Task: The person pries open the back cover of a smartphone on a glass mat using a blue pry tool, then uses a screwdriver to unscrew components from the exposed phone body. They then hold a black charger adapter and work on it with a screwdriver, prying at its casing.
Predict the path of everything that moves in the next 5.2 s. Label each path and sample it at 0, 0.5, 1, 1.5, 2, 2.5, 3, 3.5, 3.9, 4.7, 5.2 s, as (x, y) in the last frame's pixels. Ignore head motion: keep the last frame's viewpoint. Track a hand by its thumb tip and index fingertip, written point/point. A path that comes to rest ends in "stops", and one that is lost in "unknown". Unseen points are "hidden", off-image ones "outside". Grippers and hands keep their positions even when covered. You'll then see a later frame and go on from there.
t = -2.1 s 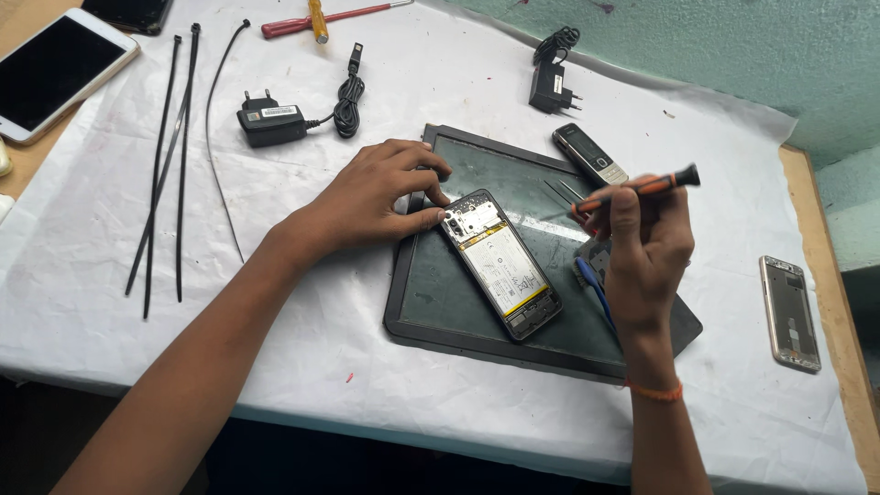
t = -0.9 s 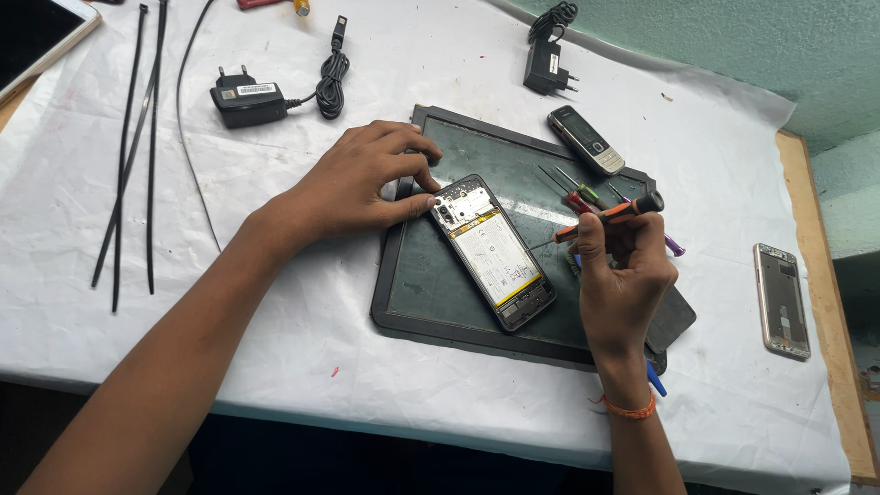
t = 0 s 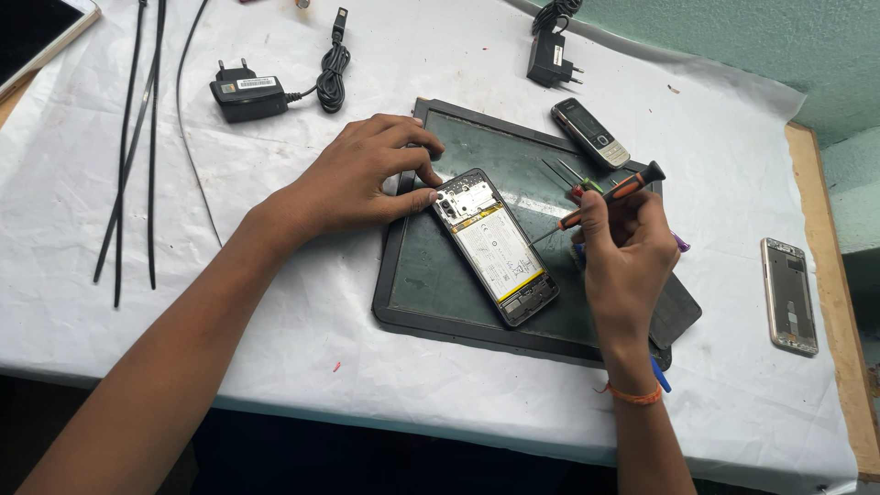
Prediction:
opened smartphone with exposed battery: (494, 247) (494, 248) (495, 251) (497, 251) (501, 255) (502, 255) (501, 251) (501, 251) (501, 251) (501, 262) (506, 273)
orange and black screwdriver: (605, 199) (596, 209) (588, 210) (592, 207) (600, 207) (602, 207) (585, 214) (622, 241) (622, 241) (622, 241) (583, 228)
left hand: (434, 205)/(425, 192) (433, 203)/(428, 192) (454, 212)/(478, 189) (487, 213)/(485, 208) (493, 209)/(487, 209) (492, 204)/(484, 209) (490, 200)/(485, 202) (490, 198)/(484, 199) (490, 198)/(485, 197) (512, 248)/(514, 238) (517, 256)/(515, 251)
right hand: (589, 193)/(595, 203) (594, 194)/(585, 204) (583, 193)/(578, 207) (588, 192)/(580, 202) (600, 190)/(595, 205) (600, 190)/(596, 206) (583, 201)/(601, 196) (527, 239)/(528, 230) (528, 243)/(519, 223) (538, 278)/(533, 241) (572, 235)/(577, 217)

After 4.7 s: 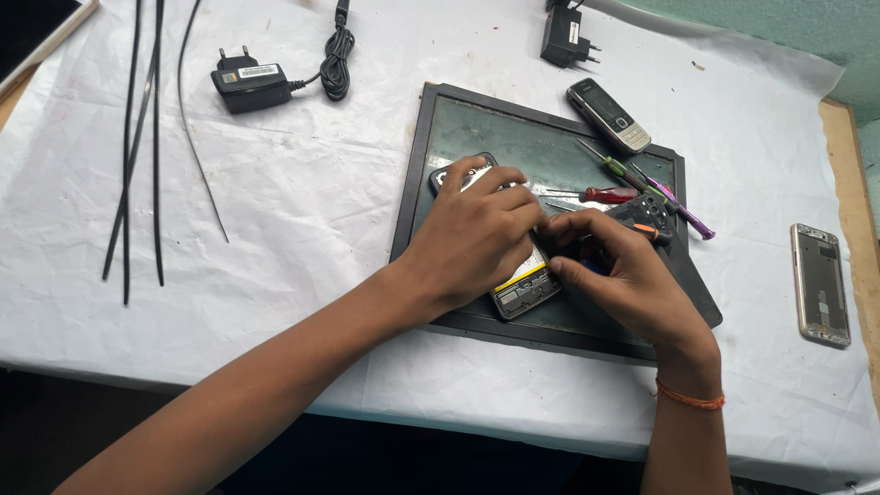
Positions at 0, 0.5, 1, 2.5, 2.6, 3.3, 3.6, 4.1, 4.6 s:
opened smartphone with exposed battery: (512, 254) (517, 266) (516, 264) (497, 242) (497, 242) (497, 242) (503, 244) (489, 224) (492, 232)
orange and black screwdriver: (641, 230) (599, 215) (640, 258) (630, 261) (631, 263) (627, 295) (611, 299) (587, 299) (615, 287)
left hand: (524, 238)/(526, 227) (529, 246)/(528, 241) (527, 235)/(529, 234) (414, 86)/(436, 78) (418, 91)/(439, 86) (510, 196)/(518, 185) (547, 275)/(545, 245) (535, 265)/(533, 259) (524, 245)/(538, 245)
right hand: (551, 268)/(546, 229) (587, 223)/(592, 204) (612, 272)/(594, 254) (608, 279)/(579, 261) (610, 282)/(581, 261) (608, 299)/(585, 275) (593, 306)/(585, 284) (575, 305)/(571, 282) (601, 296)/(582, 275)

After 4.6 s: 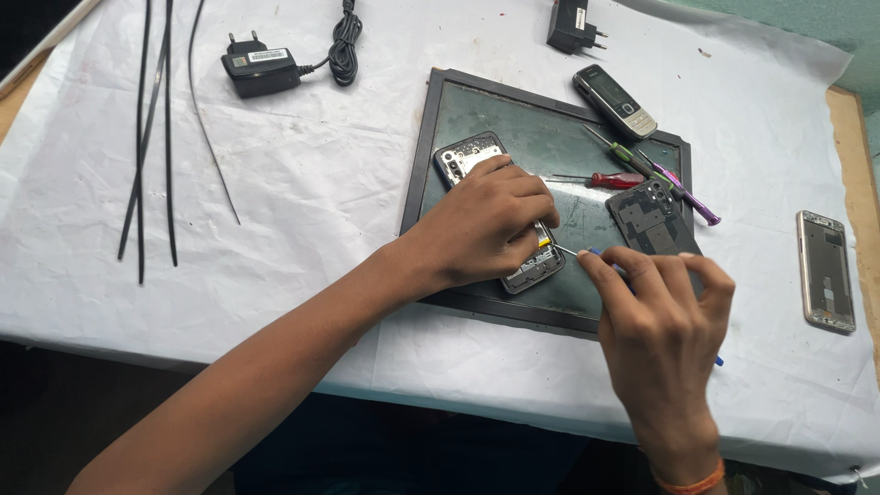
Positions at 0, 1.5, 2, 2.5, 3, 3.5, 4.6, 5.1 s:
orange and black screwdriver: (619, 271) (590, 250) (596, 240) hidden hidden hidden (636, 293) (636, 293)
left hand: (528, 230)/(542, 230) (540, 254)/(531, 232) (541, 241)/(553, 211) (544, 228)/(564, 183) (489, 124)/(497, 106) (471, 147)/(478, 142) stops
right hand: (604, 280)/(585, 259) (582, 266)/(586, 250) (587, 254)/(591, 242) (546, 237)/(552, 202) (557, 228)/(548, 206) (550, 236)/(537, 212) (506, 265)/(507, 230) (512, 244)/(502, 227)

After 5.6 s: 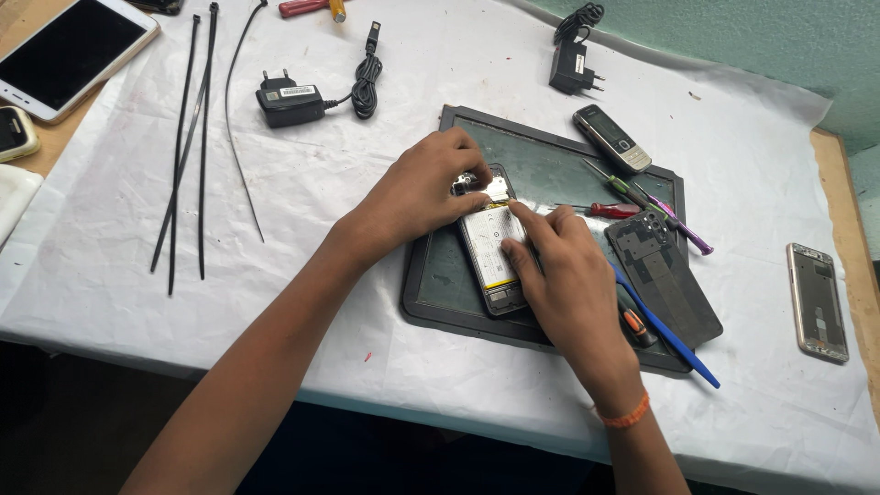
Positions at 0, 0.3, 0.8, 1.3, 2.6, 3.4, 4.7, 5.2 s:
orange and black screwdriver: (630, 319) (630, 319) (630, 319) (630, 319) (617, 293) (614, 285) stops
purple screwdriver: (677, 223) (677, 223) (677, 223) (677, 223) (677, 223) (677, 223) (683, 207) (737, 160)
left hand: (485, 203)/(480, 185) (485, 204)/(480, 185) (481, 207)/(479, 185) (471, 197)/(480, 176) (465, 198)/(465, 178) (464, 197)/(463, 179) (464, 198)/(462, 181) (464, 188)/(468, 171)
right hand: (507, 248)/(515, 208) (508, 238)/(507, 200) (515, 230)/(509, 199) (519, 232)/(512, 204) (616, 306)/(628, 296) (639, 199)/(638, 193) (683, 226)/(686, 231) (725, 168)/(721, 157)

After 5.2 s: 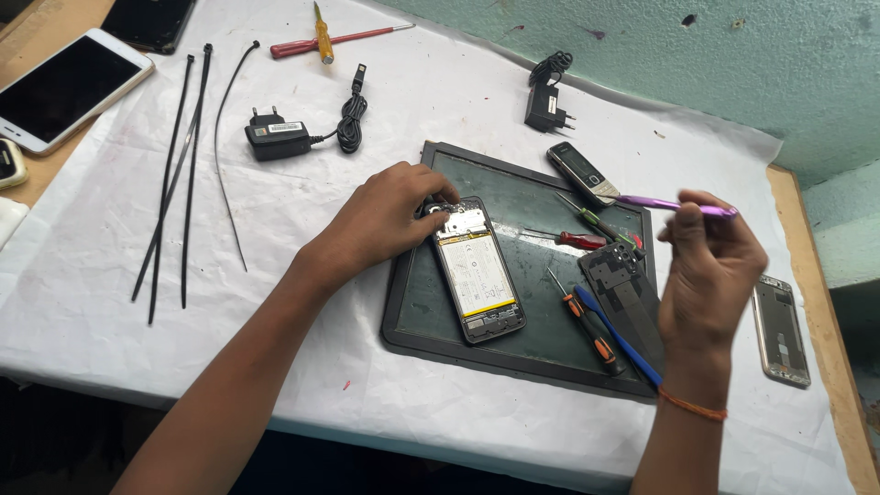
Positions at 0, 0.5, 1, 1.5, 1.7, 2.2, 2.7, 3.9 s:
opened smartphone with exposed battery: (477, 271) (493, 275) (495, 275) (492, 277) (492, 277) (495, 276) (491, 269) (491, 265)
purple screwdriver: (671, 206) (556, 175) (531, 175) (541, 180) (537, 186) (573, 227) (573, 222) (537, 238)
left hand: (444, 220)/(448, 203) (454, 227)/(469, 211) (447, 223)/(466, 193) (449, 225)/(466, 194) (452, 223)/(464, 197) (456, 222)/(466, 198) (454, 217)/(464, 193) (369, 205)/(340, 162)
right hand: (683, 205)/(679, 194) (565, 159)/(594, 131) (539, 158)/(581, 140) (549, 169)/(593, 158) (540, 175)/(585, 164) (586, 215)/(638, 212) (566, 229)/(582, 207) (533, 244)/(545, 216)

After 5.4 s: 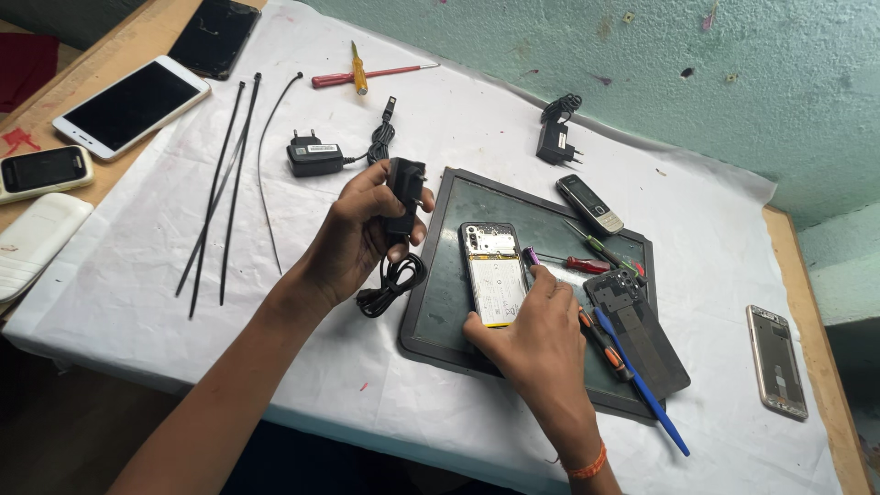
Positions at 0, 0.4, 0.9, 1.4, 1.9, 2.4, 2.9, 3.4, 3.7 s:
opened smartphone with exposed battery: (495, 278) (492, 216) (429, 108) (430, 125) stops
black charger adapter with bundled cable: (403, 195) (372, 183) (390, 191) (411, 207) (488, 237) (471, 250) (470, 254) stops
left hand: (395, 207)/(411, 185) (366, 193)/(377, 166) (390, 203)/(396, 173) (407, 218)/(418, 200) (483, 244)/(507, 210) (467, 255)/(492, 227) (469, 219)/(490, 232) stops
right hand: (472, 319)/(542, 269) (460, 251)/(530, 202) (393, 128)/(455, 101) (533, 153)/(557, 126) (580, 333)/(592, 322) (606, 323)/(614, 310) (526, 285)/(543, 282) (624, 347)/(632, 336) (573, 358)/(590, 346)

